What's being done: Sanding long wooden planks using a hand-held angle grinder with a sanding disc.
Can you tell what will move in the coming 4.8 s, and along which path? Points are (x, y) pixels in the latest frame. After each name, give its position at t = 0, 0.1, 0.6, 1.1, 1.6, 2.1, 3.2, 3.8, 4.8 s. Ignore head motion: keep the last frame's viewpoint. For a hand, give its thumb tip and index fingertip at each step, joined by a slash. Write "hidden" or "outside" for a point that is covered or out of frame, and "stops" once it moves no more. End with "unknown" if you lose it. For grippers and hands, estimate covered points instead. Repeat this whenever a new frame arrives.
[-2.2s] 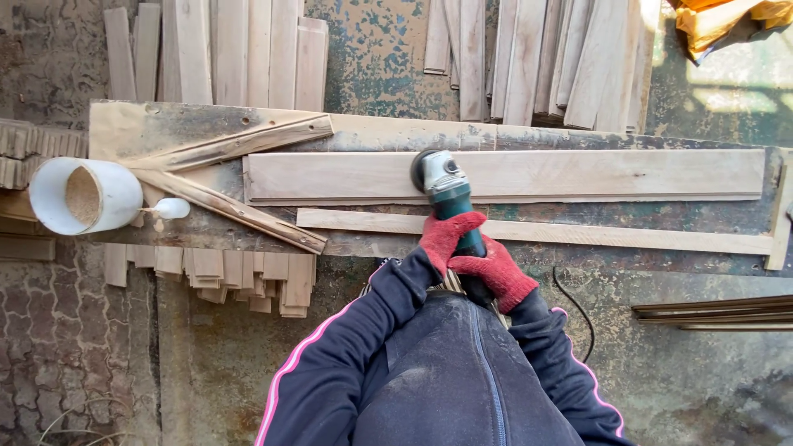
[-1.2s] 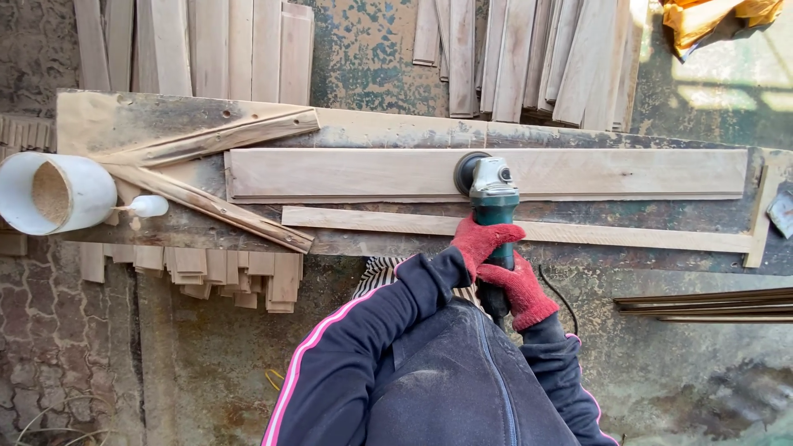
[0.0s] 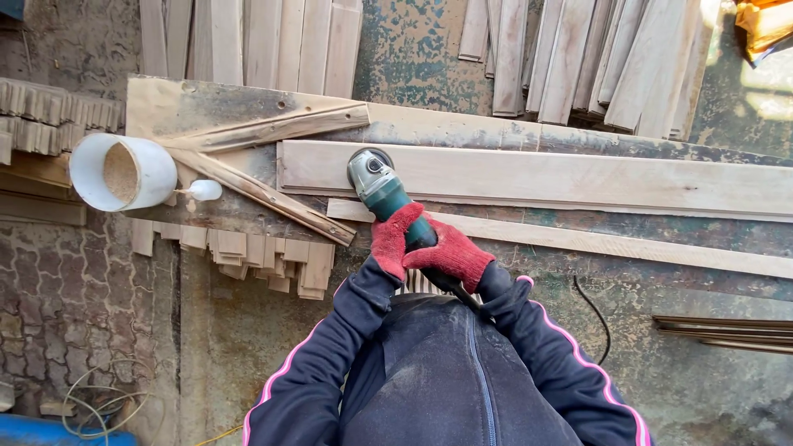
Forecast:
teal angle grinder: (393, 204) (402, 205) (536, 222) (438, 196) (361, 191) (433, 199) (522, 217) (423, 218) (432, 209)
left hand: (420, 205)/(406, 204) (430, 204)/(416, 203) (553, 232)/(535, 220) (464, 201)/(450, 196) (389, 186)/(381, 188) (460, 205)/(446, 200) (537, 228)/(520, 211) (449, 219)/(432, 211) (456, 213)/(439, 206)
right hand: (396, 268)/(406, 236) (404, 267)/(414, 238) (509, 280)/(522, 267) (426, 262)/(440, 241) (350, 258)/(367, 233) (421, 262)/(436, 243) (490, 276)/(502, 260) (419, 281)/(433, 260) (427, 274)/(439, 252)

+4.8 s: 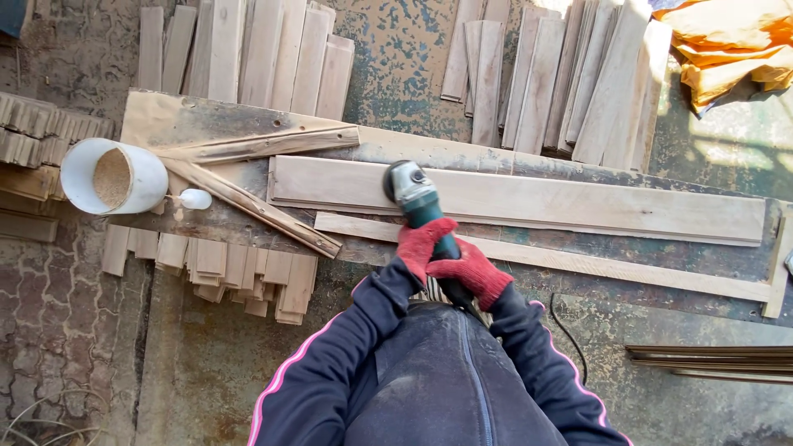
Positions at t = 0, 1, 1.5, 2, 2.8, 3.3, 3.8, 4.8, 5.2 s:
teal angle grinder: (425, 214) (492, 226) (467, 217) (692, 316) (788, 444) outside outside outside outside
long pale wooden plank: (513, 199) (513, 199) (513, 199) (513, 199) (545, 179) outside (563, 97) (475, 217) (519, 214)
left hand: (448, 220)/(431, 215) (512, 240)/(494, 226) (492, 228)/(473, 218) (701, 341)/(684, 305) (597, 194)/(584, 182) outside unknown
right hand: (422, 272)/(433, 253) (478, 284)/(487, 269) (461, 273)/(470, 255) (648, 341)/(651, 311) outside/(738, 416) outside/(754, 407) (778, 444)/(753, 395) (775, 409)/(754, 365) (785, 405)/(758, 362)

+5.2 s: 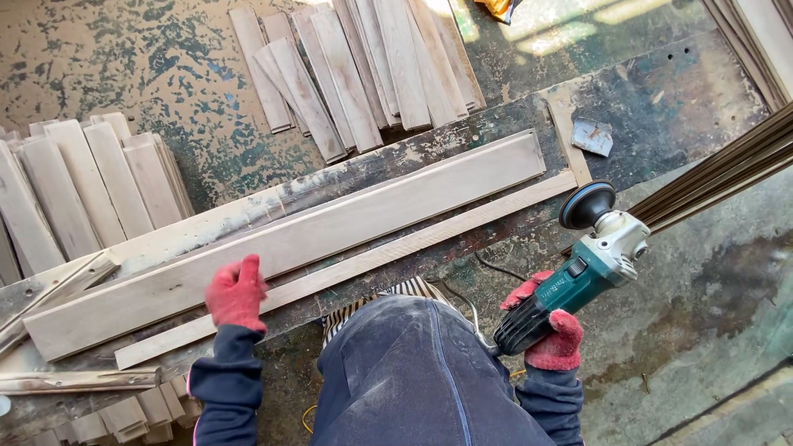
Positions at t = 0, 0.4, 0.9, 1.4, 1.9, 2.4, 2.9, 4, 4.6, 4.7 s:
teal angle grinder: (580, 276) (575, 269) (503, 258) (285, 289) (240, 310) (260, 297) (200, 305) (132, 327) (187, 318) (171, 321)
long pale wooden plank: (304, 239) (298, 228) (316, 217) (259, 256) stops
left hand: (255, 257)/(254, 266) (314, 225)/(270, 204) (331, 224)/(293, 192) (257, 344)/(281, 287) (243, 324)/(254, 303) (283, 307)/(284, 288) (227, 305)/(227, 294) (158, 314)/(167, 309) (209, 315)/(217, 303) (198, 313)/(205, 303)
right hand: (556, 317)/(541, 275) (552, 310)/(536, 270) (491, 296)/(474, 260) (316, 332)/(309, 299) (261, 379)/(263, 358) (256, 372)/(270, 345) (205, 382)/(218, 351) (141, 392)/(159, 365) (187, 386)/(206, 360) (167, 391)/(186, 363)

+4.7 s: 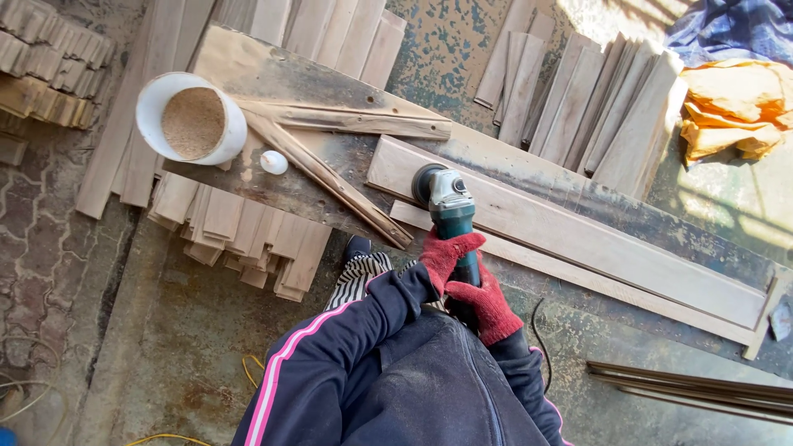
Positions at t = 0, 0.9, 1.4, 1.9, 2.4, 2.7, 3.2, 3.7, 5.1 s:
teal angle grinder: (455, 225) (463, 218) (526, 247) (448, 209) (462, 220) (528, 253) (481, 239) (414, 217) (417, 213)
left hand: (483, 238)/(464, 228) (491, 228)/(472, 220) (547, 265)/(524, 251) (474, 218)/(457, 210) (487, 230)/(471, 224) (548, 274)/(526, 256) (503, 251)/(486, 240) (446, 223)/(428, 218) (448, 221)/(432, 214)
right hand: (442, 286)/(454, 272) (454, 280)/(465, 271) (504, 299)/(510, 295) (440, 271)/(453, 259) (450, 281)/(463, 270) (497, 305)/(506, 300) (464, 296)/(476, 282) (414, 283)/(427, 268) (412, 279)/(426, 262)

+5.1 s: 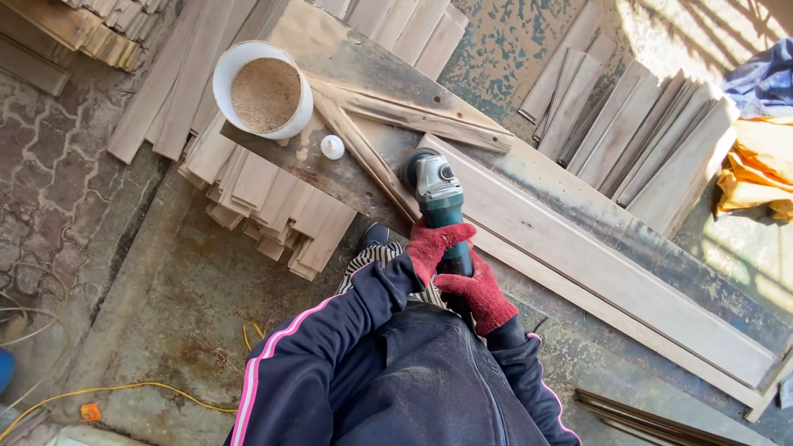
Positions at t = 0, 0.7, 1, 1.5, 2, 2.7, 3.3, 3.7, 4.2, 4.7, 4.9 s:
teal angle grinder: (444, 216) (455, 231) (488, 245) (445, 213) (464, 231) (528, 258) (451, 204) (473, 224) (531, 258) (462, 208) (450, 204)
left hand: (472, 229)/(455, 220) (479, 240)/(467, 233) (512, 263)/(493, 244) (472, 224)/(457, 218) (489, 244)/(473, 233) (549, 279)/(529, 258) (477, 215)/(459, 206) (495, 237)/(478, 228) (550, 283)/(534, 263) (485, 219)/(471, 211) (477, 214)/(461, 209)
right hand: (431, 281)/(445, 266) (438, 296)/(453, 279) (460, 308)/(474, 292) (431, 282)/(446, 267) (445, 291)/(460, 278) (490, 311)/(502, 303) (436, 271)/(451, 259) (453, 288)/(467, 278) (506, 316)/(507, 309) (445, 272)/(460, 261) (437, 269)/(450, 259)

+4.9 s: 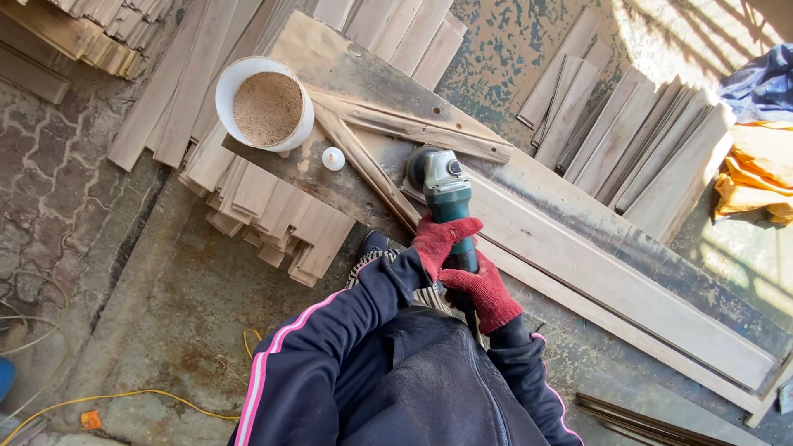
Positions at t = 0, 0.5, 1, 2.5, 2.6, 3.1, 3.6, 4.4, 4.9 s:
teal angle grinder: (451, 211) (458, 222) (456, 237) (511, 265) (517, 270) (448, 209) (500, 262) (436, 229) (514, 275)
left hand: (477, 221)/(461, 216) (480, 234)/(464, 225) (479, 243)/(466, 240) (528, 290)/(515, 270) (534, 296)/(521, 277) (476, 221)/(461, 211) (521, 283)/(503, 262) (460, 245)/(447, 234) (536, 303)/(515, 278)
right hand: (436, 275)/(449, 266) (440, 288)/(454, 277) (439, 301)/(454, 286) (488, 326)/(491, 310) (491, 330)/(495, 317) (431, 275)/(446, 265) (467, 318)/(480, 307) (411, 294)/(430, 275) (468, 322)/(481, 316)

